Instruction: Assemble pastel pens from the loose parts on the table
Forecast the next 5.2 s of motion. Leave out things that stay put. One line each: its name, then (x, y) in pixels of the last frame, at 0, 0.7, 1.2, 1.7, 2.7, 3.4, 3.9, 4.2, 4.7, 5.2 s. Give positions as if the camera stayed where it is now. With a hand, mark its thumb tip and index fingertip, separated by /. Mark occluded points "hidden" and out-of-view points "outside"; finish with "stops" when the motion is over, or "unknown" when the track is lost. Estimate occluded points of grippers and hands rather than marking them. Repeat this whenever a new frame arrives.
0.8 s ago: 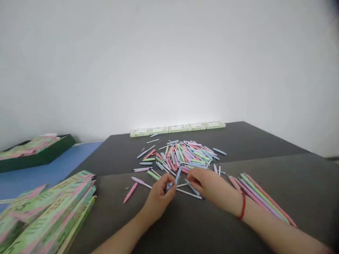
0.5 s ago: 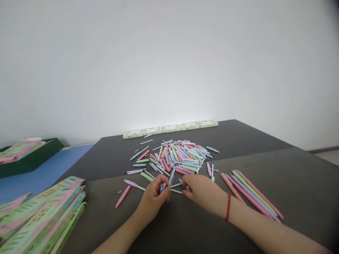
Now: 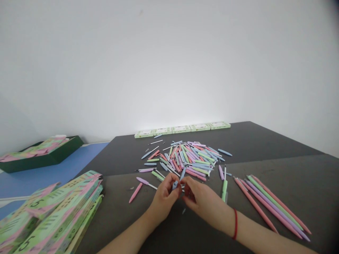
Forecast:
light blue pen rear barrel: (175, 186) (173, 185) (169, 193) (171, 195) (164, 191) stops
light blue pen front barrel: (196, 187) (196, 187) (199, 190) (197, 194) (194, 172) (193, 208) (203, 193) (204, 191) (206, 195) (209, 195)
white ink refill: (193, 194) (193, 194) (189, 184) (174, 179) (164, 172) (159, 171) (165, 173) (169, 177) stops
small metal spring: (184, 211) (184, 211) (184, 211) (184, 211) (184, 211) (184, 211) hidden hidden hidden (189, 184)
left hand: (182, 187)/(179, 188) (177, 185)/(178, 186) (176, 180)/(176, 183) (178, 177)/(177, 181) (166, 170)/(165, 174) (163, 169)/(161, 172) (166, 171)/(165, 175) (171, 174)/(169, 178) stops
right hand: (187, 197)/(181, 189) (196, 186)/(197, 188) (201, 188)/(198, 191) (188, 181)/(188, 183) (197, 169)/(196, 172) (190, 213)/(189, 210) (197, 191)/(195, 192) (195, 186)/(195, 186) (196, 192)/(194, 191) (198, 193)/(196, 193)

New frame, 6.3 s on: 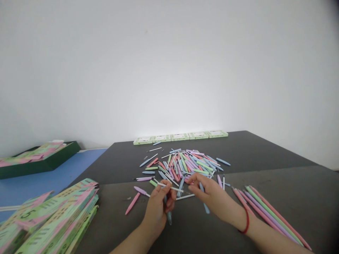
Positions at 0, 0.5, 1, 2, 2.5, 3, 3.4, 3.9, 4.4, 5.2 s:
light blue pen rear barrel: (168, 211) (166, 209) (169, 210) (168, 210) (164, 206) (164, 204) (166, 205) (169, 212) (162, 194) (167, 192)
light blue pen front barrel: (204, 198) (197, 185) (194, 175) (188, 188) (189, 186) (187, 187) (188, 184) (180, 199) (187, 186) (190, 187)
left hand: (172, 184)/(169, 190) (167, 181)/(166, 188) (168, 181)/(169, 191) (172, 183)/(172, 190) (169, 181)/(171, 188) (167, 181)/(166, 185) (171, 182)/(168, 187) (173, 187)/(171, 188) (174, 188)/(172, 189) (177, 189)/(178, 193)
right hand: (190, 187)/(189, 186) (195, 175)/(193, 181) (191, 176)/(193, 182) (186, 190)/(182, 191) (188, 191)/(185, 188) (188, 189)/(185, 191) (186, 189)/(185, 185) (180, 202)/(176, 196) (186, 190)/(184, 188) (188, 188)/(187, 188)

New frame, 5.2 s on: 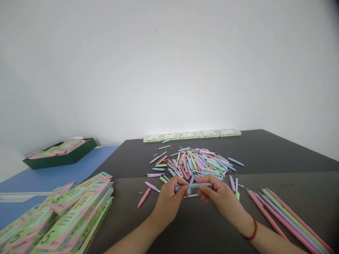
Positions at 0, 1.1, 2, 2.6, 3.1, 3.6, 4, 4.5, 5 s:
light blue pen front barrel: (201, 185) (211, 176) (202, 193) (218, 175) (217, 177) (217, 176) (211, 178) (223, 169) (218, 175)
white ink refill: (186, 186) (188, 180) (184, 179) (186, 178) (189, 183) (191, 181) (193, 182) (189, 180) (196, 185)
left hand: (187, 186)/(188, 190) (183, 181)/(181, 188) (183, 180)/(184, 182) (183, 181)/(184, 183) (185, 185)/(186, 187) (185, 184)/(187, 186) (186, 185)/(187, 189) (184, 181)/(186, 185) (189, 186)/(191, 192)
right hand: (198, 186)/(197, 185) (212, 172)/(208, 176) (200, 200)/(202, 197) (211, 168)/(213, 175) (211, 170)/(212, 175) (210, 170)/(212, 176) (202, 177)/(205, 181) (219, 164)/(218, 165) (221, 164)/(218, 166)

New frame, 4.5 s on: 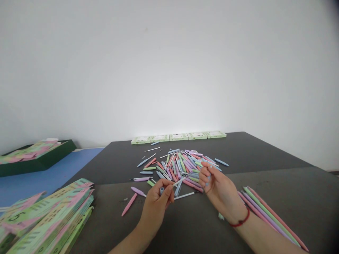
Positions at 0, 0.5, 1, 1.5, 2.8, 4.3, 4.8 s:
light blue pen rear barrel: (162, 191) (166, 195) (166, 194) (165, 192) (162, 191) (176, 200) (167, 192)
light blue pen front barrel: (210, 171) (205, 176) (205, 176) (196, 179) (198, 178) (205, 178) (205, 173)
white ink refill: (177, 183) (184, 188) (183, 186) (182, 185) (180, 183) (189, 189) (181, 187)
left hand: (172, 185)/(174, 189) (177, 190)/(179, 196) (177, 189)/(179, 196) (176, 187)/(177, 193) (173, 186)/(175, 190) (180, 195)/(183, 196) (174, 188)/(176, 196)
right hand: (206, 165)/(205, 167) (208, 166)/(205, 168) (210, 166)/(204, 167) (204, 172)/(195, 173) (201, 174)/(196, 175) (204, 173)/(204, 175) (203, 169)/(202, 174)

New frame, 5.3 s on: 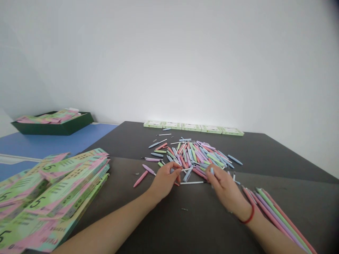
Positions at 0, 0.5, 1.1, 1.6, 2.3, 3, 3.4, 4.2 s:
light blue pen rear barrel: (172, 171) (173, 170) (177, 173) (177, 175) (172, 192) (171, 184) (172, 179) (176, 173)
light blue pen front barrel: (212, 171) (187, 209) (216, 177) (214, 178) (214, 170) (219, 160) (216, 162) (205, 169)
white ink refill: (184, 169) (187, 169) (194, 175) (195, 178) (194, 175) (192, 166) (193, 168) (191, 172)
small metal spring: (184, 209) hidden hidden (205, 180) (202, 174) (200, 164) (201, 166) hidden
left hand: (181, 169)/(182, 172) (182, 169)/(184, 172) (188, 173)/(187, 179) (188, 175)/(188, 181) (189, 173)/(187, 178) (187, 166)/(186, 170) (188, 167)/(186, 173) (192, 169)/(190, 174)
right hand: (207, 172)/(208, 181) (192, 212)/(190, 212) (213, 180)/(213, 181) (214, 182)/(213, 183) (206, 175)/(204, 171) (226, 155)/(220, 159) (225, 157)/(217, 161) (208, 167)/(203, 167)

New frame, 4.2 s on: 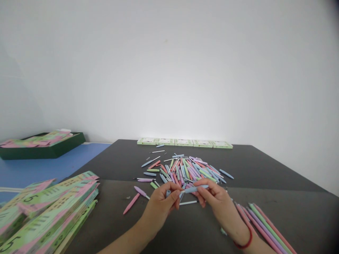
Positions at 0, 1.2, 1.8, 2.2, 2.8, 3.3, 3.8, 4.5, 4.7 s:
light blue pen rear barrel: (168, 195) (164, 195) (161, 196) (166, 203) (171, 208) (166, 200) (174, 210) (175, 212) (178, 208)
light blue pen front barrel: (195, 188) (187, 197) (186, 195) (179, 203) (180, 207) (182, 203) (183, 210) (183, 211) (189, 207)
white ink refill: (182, 192) (175, 196) (169, 195) (170, 201) (175, 206) (173, 202) hidden hidden hidden
left hand: (183, 189)/(182, 194) (178, 195)/(174, 199) (173, 196)/(169, 196) (172, 203)/(173, 202) (172, 209)/(179, 204) (164, 204)/(174, 195) (173, 216)/(179, 209) (179, 217)/(180, 211) (180, 211)/(179, 211)
right hand: (198, 186)/(195, 186) (183, 203)/(182, 198) (187, 199)/(188, 200) (185, 209)/(178, 204) (184, 211)/(177, 208) (189, 206)/(183, 206) (183, 214)/(183, 207) (184, 214)/(183, 211) (187, 213)/(184, 205)

